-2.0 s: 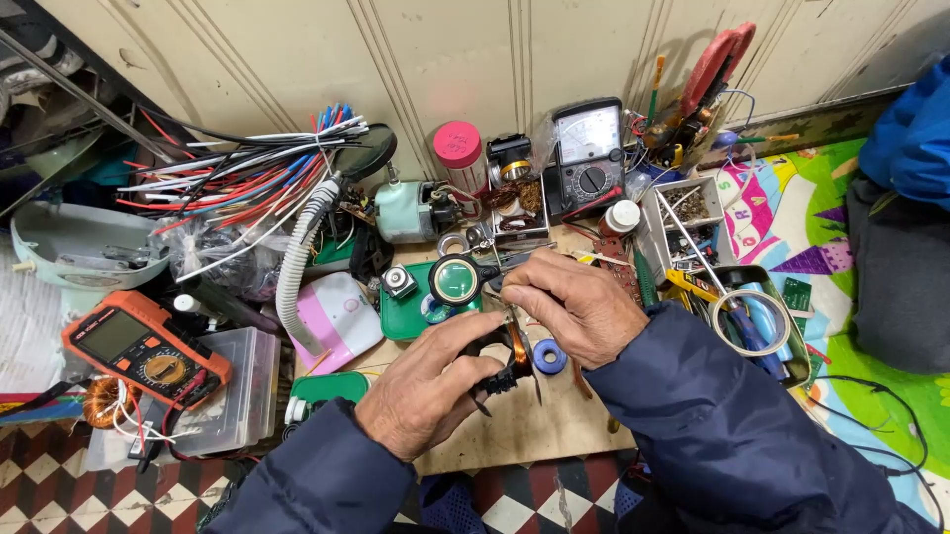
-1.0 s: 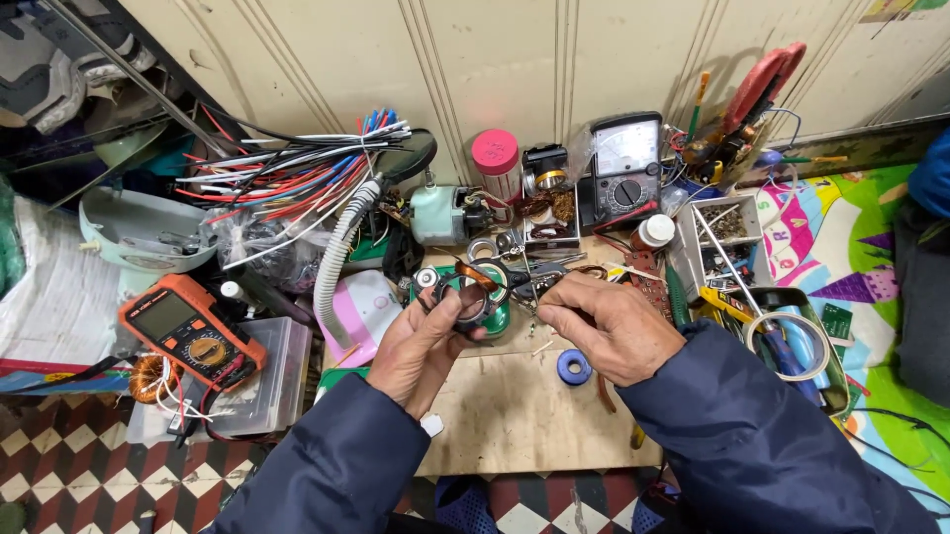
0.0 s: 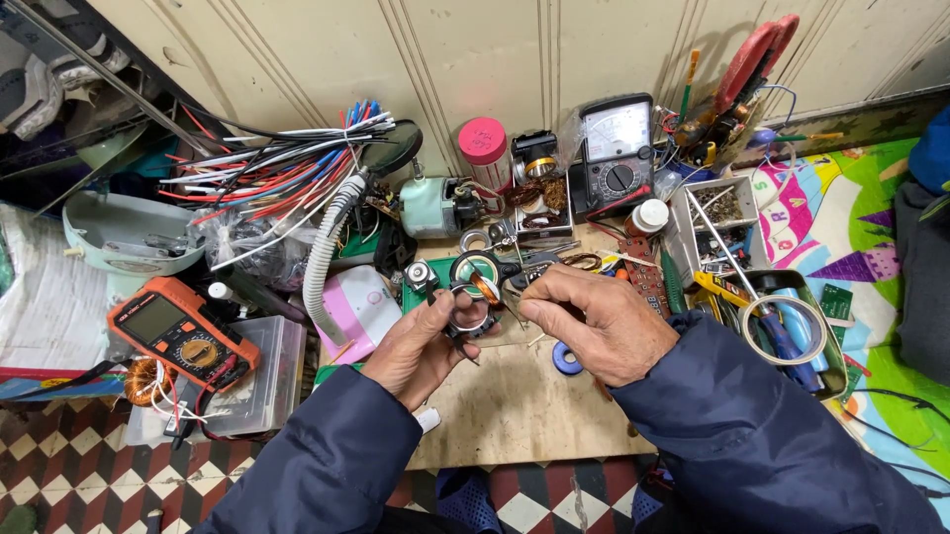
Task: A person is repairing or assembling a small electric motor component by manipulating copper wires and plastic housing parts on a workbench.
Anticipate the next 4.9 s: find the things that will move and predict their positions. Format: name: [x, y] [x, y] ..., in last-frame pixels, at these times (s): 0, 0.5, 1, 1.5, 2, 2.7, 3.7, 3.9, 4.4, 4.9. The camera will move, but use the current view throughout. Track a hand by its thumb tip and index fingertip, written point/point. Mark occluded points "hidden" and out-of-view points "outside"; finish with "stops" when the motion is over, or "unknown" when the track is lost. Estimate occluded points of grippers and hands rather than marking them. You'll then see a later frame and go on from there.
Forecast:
black motor stator with copper coil: [469, 307] [455, 294] [494, 355] [499, 373] [488, 363] [499, 381] [440, 301] [410, 285] [405, 277] [478, 329]
thin copper wire: [514, 303] [523, 319] [526, 276] [528, 222] [548, 213] [532, 225] [498, 289] [487, 298] [491, 307] [491, 297]
left hand: [447, 293]/[471, 297] [426, 289]/[452, 288] [467, 325]/[496, 338] [485, 340]/[503, 363] [471, 329]/[491, 355] [493, 359]/[502, 373] [411, 290]/[443, 286] [379, 272]/[410, 274] [376, 267]/[405, 266] [484, 329]/[478, 312]
right hand: [527, 304]/[533, 324] [547, 322]/[549, 333] [537, 261]/[535, 275] [542, 183]/[534, 200] [568, 181]/[559, 187] [547, 191]/[542, 193] [507, 291]/[521, 299] [506, 302]/[514, 310] [515, 315]/[520, 326] [498, 284]/[509, 304]

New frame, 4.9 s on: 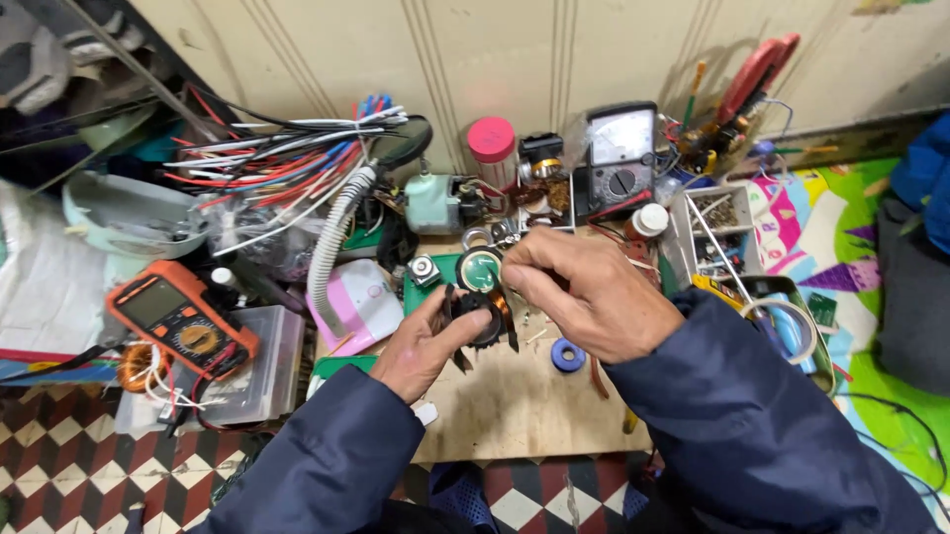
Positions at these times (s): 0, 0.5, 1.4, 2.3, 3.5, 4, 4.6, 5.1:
black motor stator with copper coil: [479, 319] [499, 352] [456, 280] [510, 323] [486, 301] [459, 284] [493, 317] [525, 354]
thin copper wire: [502, 282] [508, 270] [502, 299] [541, 287] [527, 296] [516, 299] [525, 299] [540, 302]
left hand: [487, 319]/[480, 303] [500, 348]/[503, 335] [436, 261]/[460, 268] [527, 337]/[519, 311] [473, 292]/[484, 282] [436, 270]/[460, 270] [503, 318]/[495, 301] [530, 384]/[527, 345]
right hand: [509, 269]/[519, 290] [512, 246]/[511, 255] [512, 297]/[526, 315] [548, 275]/[541, 292] [533, 295]/[545, 316] [530, 305]/[542, 324] [537, 292]/[543, 314] [553, 293]/[548, 295]

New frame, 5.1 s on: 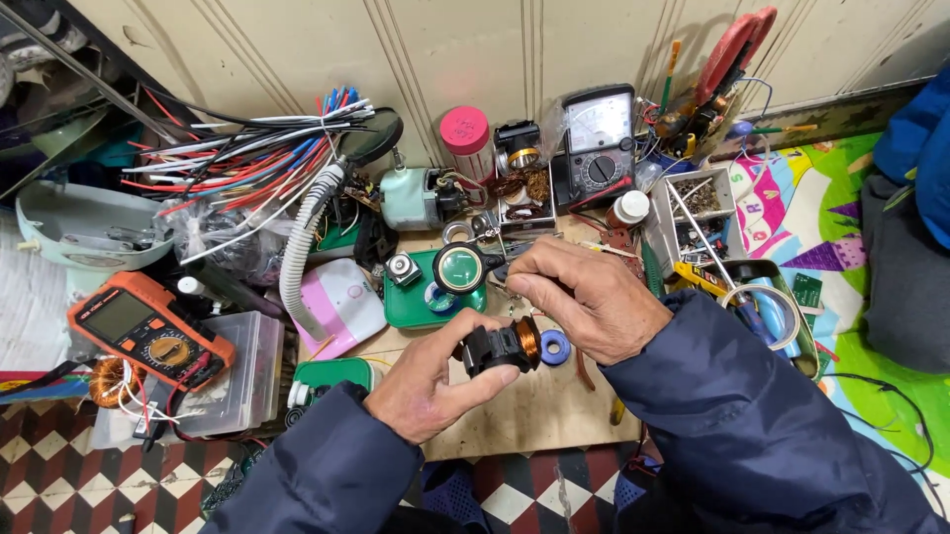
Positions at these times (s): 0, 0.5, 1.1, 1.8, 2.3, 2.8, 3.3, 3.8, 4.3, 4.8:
black motor stator with copper coil: [500, 347] [509, 350] [509, 346] [509, 356] [434, 292] [412, 280] [426, 283] [454, 306] [481, 338] [482, 342]
thin copper wire: [511, 295] [519, 293] [521, 289] [522, 290] [503, 294] [496, 301] [487, 312] [492, 308] [498, 299] [500, 293]
left hand: [505, 377]/[503, 338] [497, 394]/[513, 342] [498, 391]/[512, 346] [506, 398]/[519, 362] [432, 308]/[436, 290] [391, 267]/[410, 269] [436, 269]/[434, 268] [475, 301]/[459, 293] [496, 339]/[486, 330] [496, 337]/[488, 335]
right hand: [524, 285]/[519, 287] [529, 283]/[524, 285] [537, 283]/[531, 284] [530, 283]/[527, 283] [529, 302]/[527, 304] [519, 299]/[528, 317] [502, 318]/[510, 336] [505, 309]/[513, 328] [502, 286]/[504, 293] [501, 275]/[510, 289]

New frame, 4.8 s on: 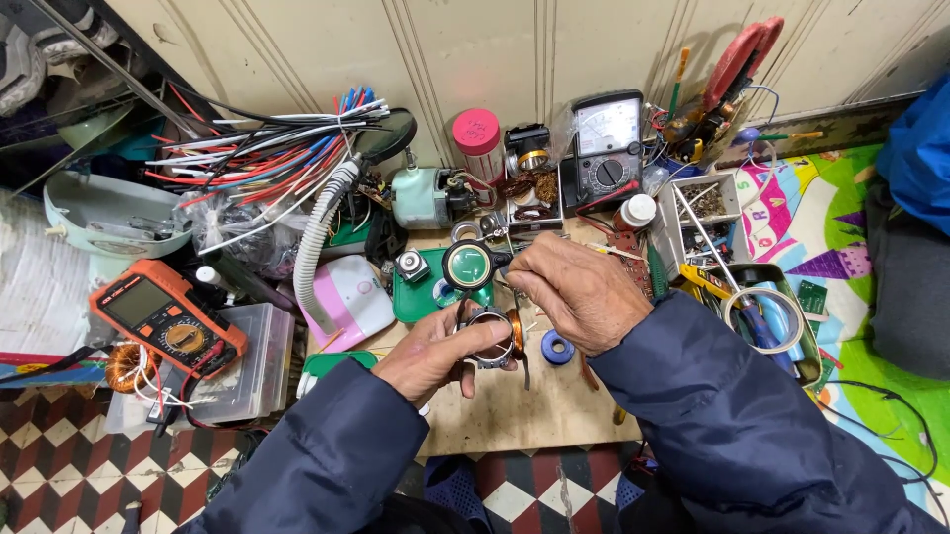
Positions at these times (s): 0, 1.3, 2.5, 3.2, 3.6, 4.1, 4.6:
black motor stator with copper coil: [491, 337] [491, 337] [447, 286] [463, 309] [496, 342] [496, 346] [498, 349]
thin copper wire: [511, 288] [512, 289] [496, 300] [497, 303] [512, 292] stops
left hand: [506, 332]/[497, 330] [513, 362]/[500, 320] [449, 266]/[451, 262] [489, 307]/[469, 280] [515, 343]/[503, 311] [507, 335]/[504, 321] [512, 344]/[507, 320]
right hand: [513, 270]/[520, 284] [513, 272]/[522, 277] [510, 297]/[519, 317] [507, 305]/[517, 325] [513, 280]/[519, 288] [516, 271]/[524, 279] [514, 270]/[520, 281]

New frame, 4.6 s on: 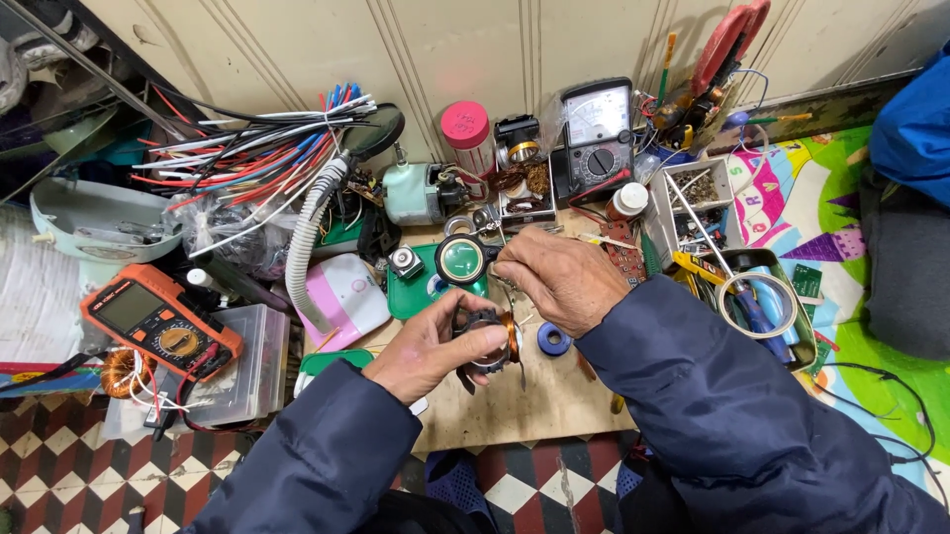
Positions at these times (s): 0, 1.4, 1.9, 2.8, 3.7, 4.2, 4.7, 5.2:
black motor stator with copper coil: [488, 341] [488, 340] [446, 299] [436, 280] [428, 276] [445, 289] [468, 308] [504, 342]
thin copper wire: [497, 280] [501, 291] [493, 282] [495, 269] [479, 296] [490, 301] [509, 312] [516, 301]
left hand: [501, 335]/[497, 312] [510, 371]/[487, 318] [463, 295]/[444, 273] [429, 258]/[437, 266] [425, 262]/[425, 263] [477, 304]/[436, 275] [484, 320]/[484, 305] [496, 349]/[501, 343]
right hand: [502, 261]/[508, 272] [511, 287]/[513, 290] [501, 284]/[509, 301] [511, 264]/[511, 281] [491, 293]/[497, 313] [500, 305]/[511, 326] [518, 312]/[524, 331] [527, 301]/[523, 293]

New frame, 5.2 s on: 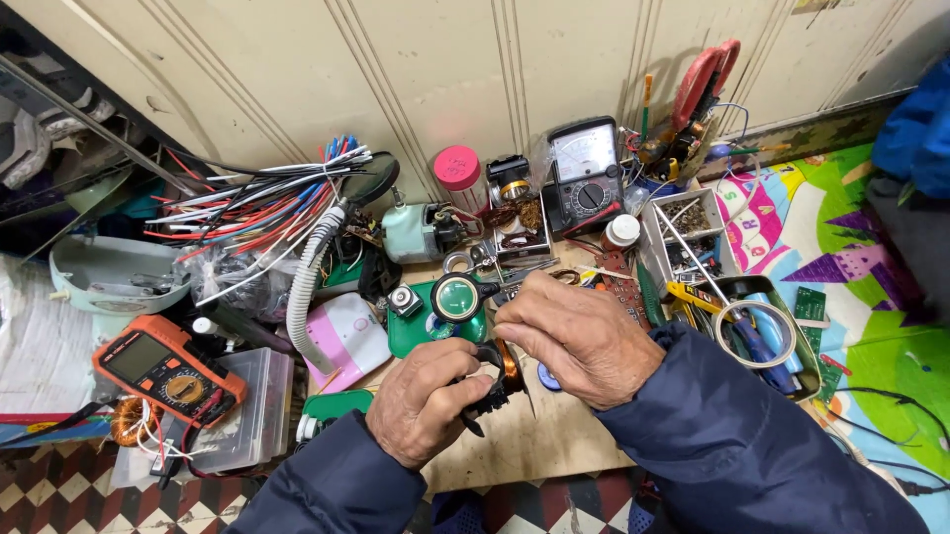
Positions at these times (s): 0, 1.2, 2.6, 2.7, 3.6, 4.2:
black motor stator with copper coil: [491, 375] [436, 326] [467, 347] [457, 341] [419, 319] [420, 315]
thin copper wire: [497, 335] [496, 316] [481, 322] [487, 315] [466, 344] [471, 354]
left hand: [485, 382]/[486, 376] [454, 340]/[428, 323] [481, 336]/[465, 336] [467, 321]/[458, 329] [418, 295]/[422, 306] [415, 295]/[425, 305]
right hand: [508, 336]/[503, 328] [514, 322]/[514, 321] [489, 309]/[493, 326] [496, 308]/[504, 323] [484, 347]/[487, 368] [485, 355]/[494, 373]

